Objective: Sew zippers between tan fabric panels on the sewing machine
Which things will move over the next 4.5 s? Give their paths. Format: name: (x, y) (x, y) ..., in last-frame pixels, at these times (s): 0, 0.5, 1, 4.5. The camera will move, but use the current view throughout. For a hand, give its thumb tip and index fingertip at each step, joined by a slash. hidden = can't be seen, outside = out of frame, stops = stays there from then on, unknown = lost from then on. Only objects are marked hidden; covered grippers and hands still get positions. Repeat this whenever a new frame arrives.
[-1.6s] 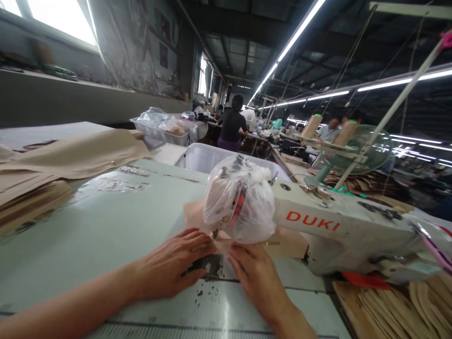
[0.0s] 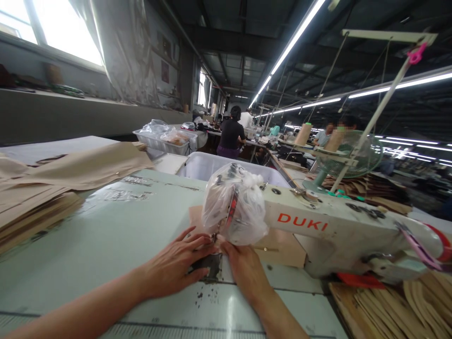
tan fabric panel with zipper: (260, 249) (251, 320) outside (252, 264)
right hand: (232, 247)/(222, 236) outside outside (220, 266)/(210, 261)

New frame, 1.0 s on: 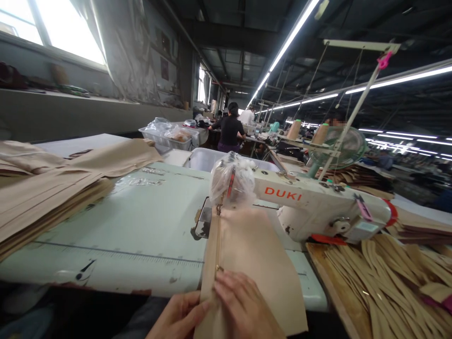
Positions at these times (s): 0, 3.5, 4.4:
tan fabric panel with zipper: (246, 264) (247, 226) (241, 238)
left hand: (215, 304)/(217, 324) (211, 242)/(221, 238) (209, 262)/(221, 236)
right hand: (223, 306)/(212, 285) (223, 228)/(215, 226) (226, 211)/(223, 208)

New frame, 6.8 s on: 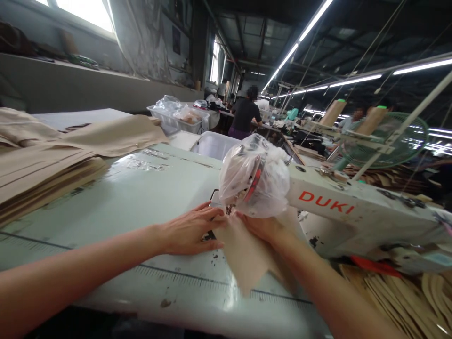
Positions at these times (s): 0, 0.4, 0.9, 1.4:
tan fabric panel with zipper: (256, 249) (257, 271) (264, 251) (263, 248)
right hand: (239, 209)/(237, 191) (231, 236)/(231, 216) (234, 235)/(230, 213) (233, 232)/(231, 211)

